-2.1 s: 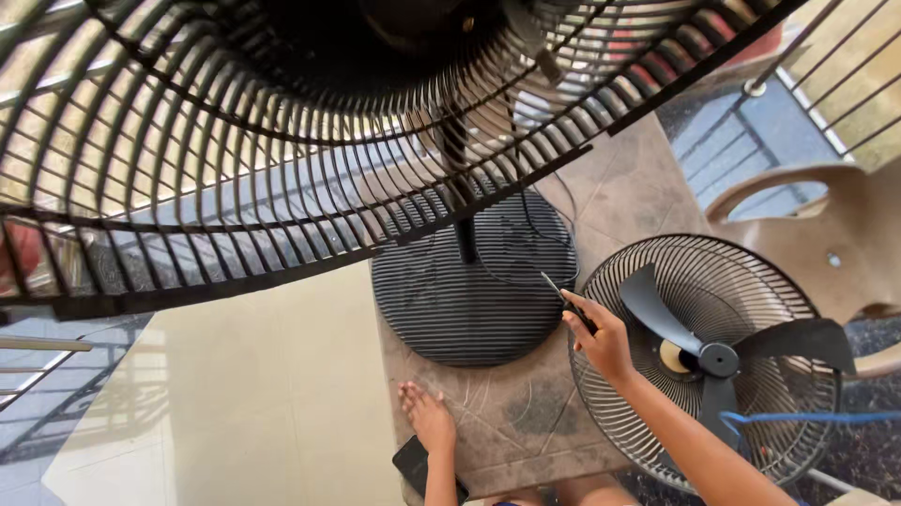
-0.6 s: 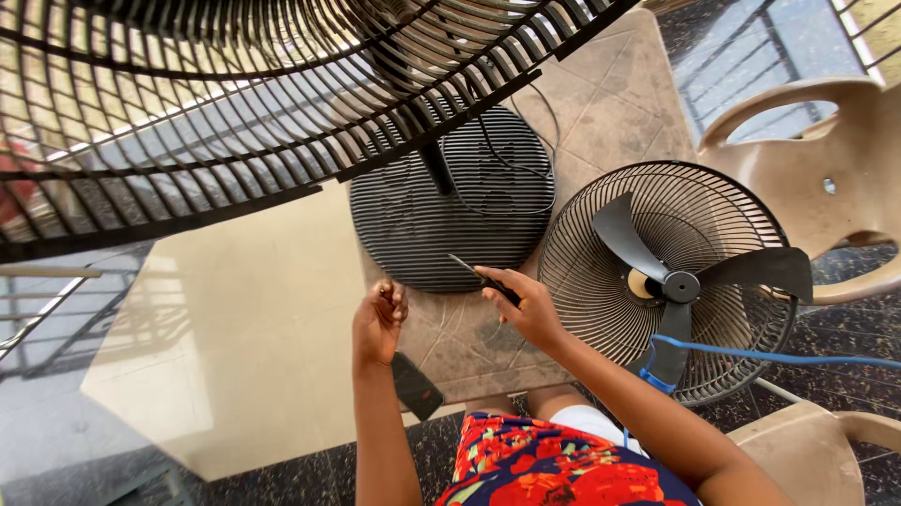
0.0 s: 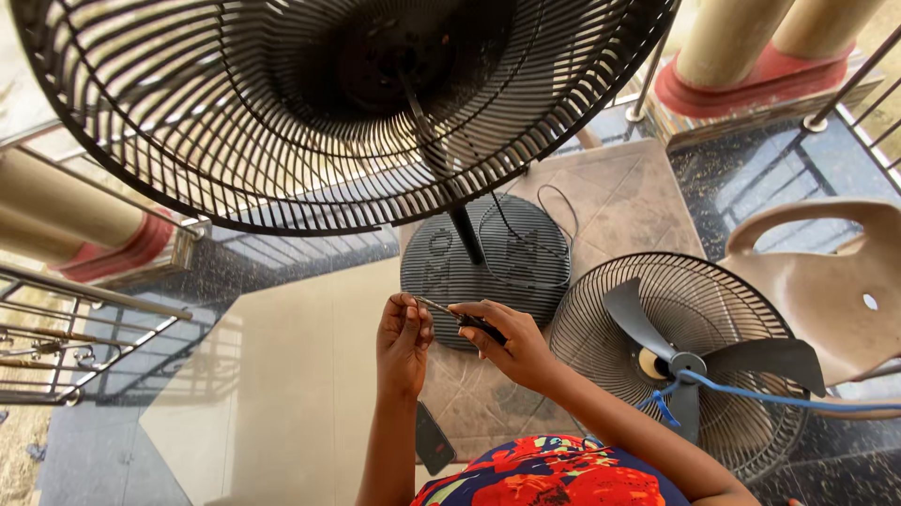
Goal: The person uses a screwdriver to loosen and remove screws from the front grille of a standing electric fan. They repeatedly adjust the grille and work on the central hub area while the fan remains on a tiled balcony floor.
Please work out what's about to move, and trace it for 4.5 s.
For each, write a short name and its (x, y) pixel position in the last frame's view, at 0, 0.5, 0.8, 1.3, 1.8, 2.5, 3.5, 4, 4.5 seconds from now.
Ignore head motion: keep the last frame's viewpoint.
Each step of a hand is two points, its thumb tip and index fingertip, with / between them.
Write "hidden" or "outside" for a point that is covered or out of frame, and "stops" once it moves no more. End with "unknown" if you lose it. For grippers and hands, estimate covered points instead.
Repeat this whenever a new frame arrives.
black-handled screwdriver: (466, 320) (460, 268) (468, 254) (471, 247) (463, 244) (418, 156) (432, 122) (437, 116) (423, 121)
small metal screw: (418, 299) (403, 240) (412, 222) (418, 215) (412, 209) hidden hidden hidden hidden
left hand: (408, 305)/(415, 307) (393, 241)/(403, 236) (396, 220)/(407, 212) (403, 213)/(417, 207) (406, 210)/(421, 204) (371, 103)/(394, 90) (363, 69)/(380, 43) (378, 78)/(391, 59) (300, 135)/(247, 135)
right hand: (462, 335)/(453, 306) (457, 281)/(451, 251) (463, 266)/(454, 236) (467, 261)/(459, 231) (469, 255)/(466, 236) (435, 187)/(423, 158) (434, 142)/(431, 120) (439, 128)/(445, 117) (426, 142)/(433, 126)

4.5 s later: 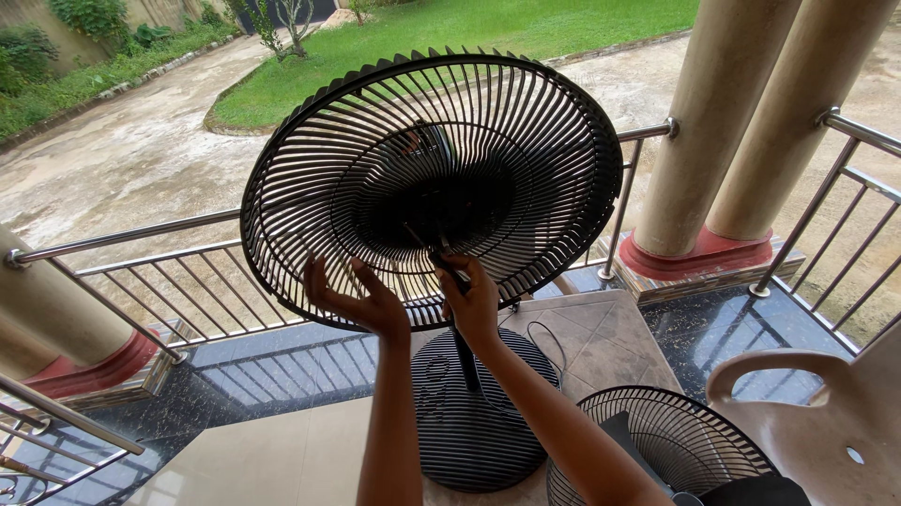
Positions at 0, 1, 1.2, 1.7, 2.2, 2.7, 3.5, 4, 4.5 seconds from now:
black-handled screwdriver: (436, 259) (433, 251) (440, 247) (441, 249) (442, 252) (440, 250) (434, 250) (438, 246) (426, 244)
left hand: (354, 259)/(318, 257) (273, 249)/(265, 236) (269, 252)/(264, 237) (273, 253)/(267, 239) (282, 257)/(272, 241) (283, 261)/(274, 245) (281, 258)/(274, 245) (276, 258)/(263, 243) (304, 298)/(298, 279)
right hand: (438, 272)/(443, 263) (435, 264)/(442, 253) (448, 255)/(448, 250) (439, 260)/(456, 247) (440, 267)/(458, 249) (443, 258)/(453, 248) (435, 253)/(427, 272) (453, 263)/(431, 237) (438, 264)/(434, 238)

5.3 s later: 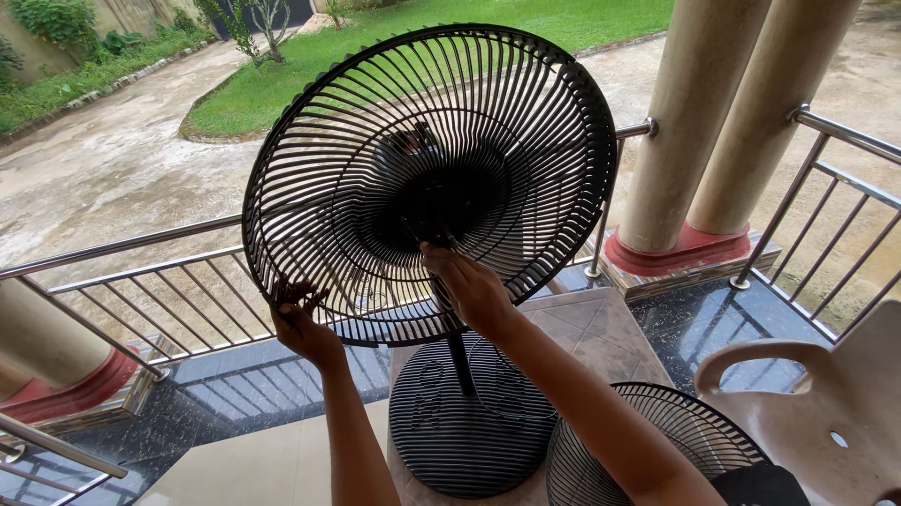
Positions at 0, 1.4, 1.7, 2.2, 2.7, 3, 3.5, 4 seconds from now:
black-handled screwdriver: (422, 246) (452, 248) (462, 245) (456, 253) (442, 257) (440, 260) (438, 269) (430, 269)
left hand: (277, 305)/(296, 287) (296, 313)/(309, 302) (300, 313)/(309, 298) (301, 312)/(310, 299) (301, 309)/(311, 300) (307, 309)/(288, 301) (376, 311)/(346, 300) (414, 266)/(431, 262)
right hand: (431, 272)/(429, 260) (466, 260)/(469, 251) (470, 253)/(476, 254) (467, 271)/(458, 266) (460, 278)/(447, 268) (450, 278)/(448, 264) (450, 284)/(452, 274) (440, 294)/(446, 282)

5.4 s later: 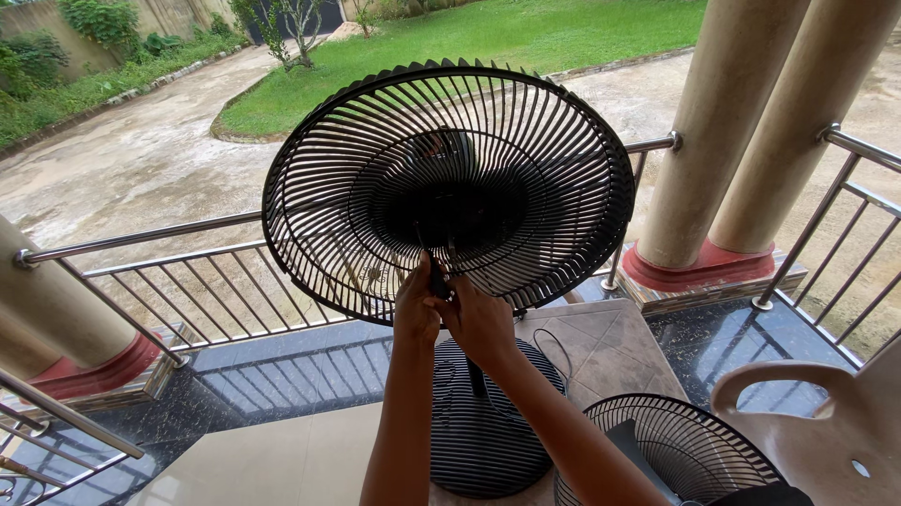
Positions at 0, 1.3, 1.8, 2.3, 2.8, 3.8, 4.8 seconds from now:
black-handled screwdriver: (435, 273) (432, 267) (428, 263) (438, 267) (449, 260) (444, 268) (454, 266)
left hand: (419, 257)/(436, 263) (420, 258)/(431, 242) (333, 255)/(284, 263) (307, 286)/(300, 271) (308, 297)/(307, 279) (412, 268)/(410, 249) (416, 239)/(424, 230)
right hand: (433, 298)/(453, 288) (454, 270)/(438, 299) (442, 279)/(427, 285) (439, 294)/(441, 287) (455, 295)/(450, 268) (456, 301)/(441, 286) (473, 292)/(469, 278)

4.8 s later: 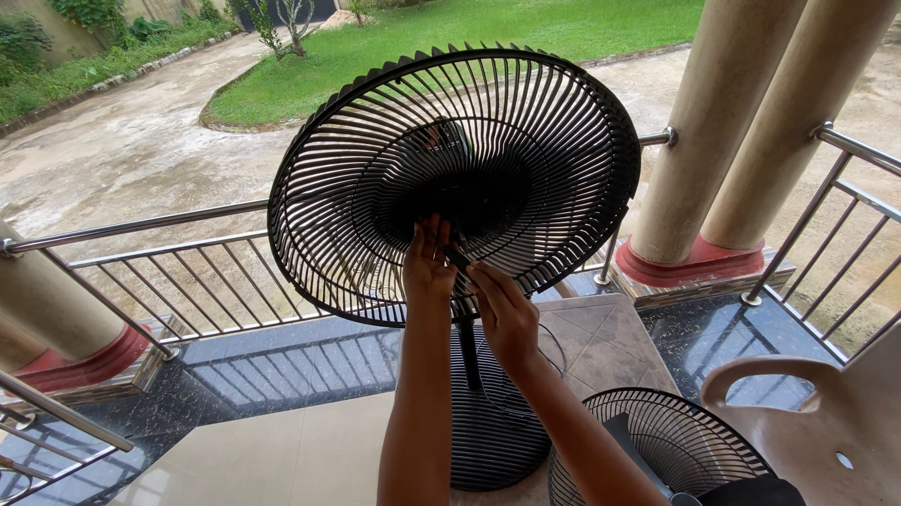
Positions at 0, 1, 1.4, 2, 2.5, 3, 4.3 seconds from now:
black-handled screwdriver: (456, 256) (485, 264) (490, 274) (533, 266) (593, 276) (578, 273) (519, 283)
left hand: (415, 229)/(423, 220) (406, 220)/(418, 210) (405, 260)/(419, 263) (297, 331)/(308, 332) (302, 334)/(305, 321) (344, 305)/(346, 304) (318, 295)/(323, 294)
right hand: (476, 283)/(472, 268) (510, 287)/(508, 269) (519, 287)/(520, 270) (518, 258)/(521, 252) (574, 257)/(599, 250) (567, 263)/(568, 267) (528, 275)/(536, 269)

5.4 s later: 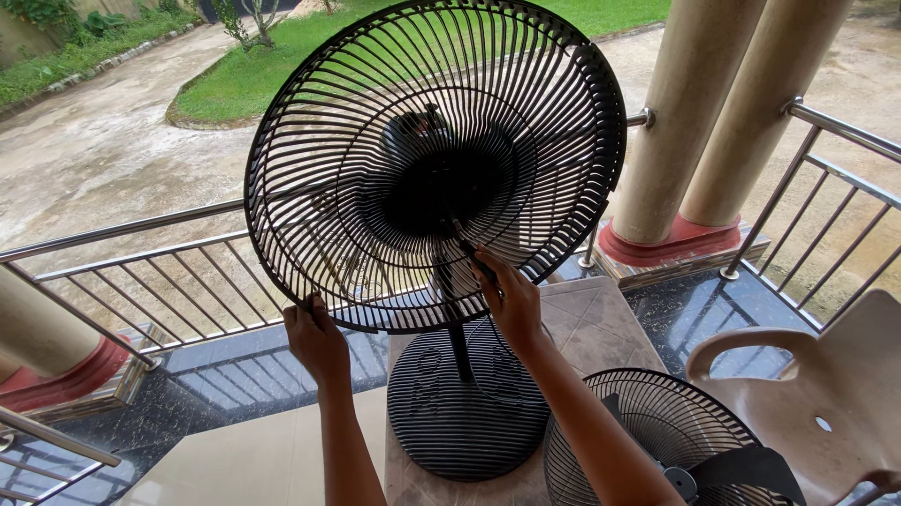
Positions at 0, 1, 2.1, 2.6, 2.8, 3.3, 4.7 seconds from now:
black-handled screwdriver: (473, 254) (459, 233) (462, 237) (462, 239) (464, 245) (451, 247) (466, 237)
black rear grille of the standing fan: (439, 176) (441, 168) (438, 185) (437, 201) (434, 203) (430, 196) (448, 182)
left hand: (313, 299)/(319, 299) (330, 301)/(330, 295) (367, 317)/(340, 305) (482, 303)/(475, 305) (478, 299)/(466, 307) (447, 291)/(452, 291) (458, 295)/(454, 278)
right hand: (478, 271)/(479, 255) (470, 261)/(467, 226) (476, 272)/(474, 247) (472, 271)/(479, 257) (470, 267)/(479, 258) (460, 269)/(470, 254) (470, 252)/(473, 248)

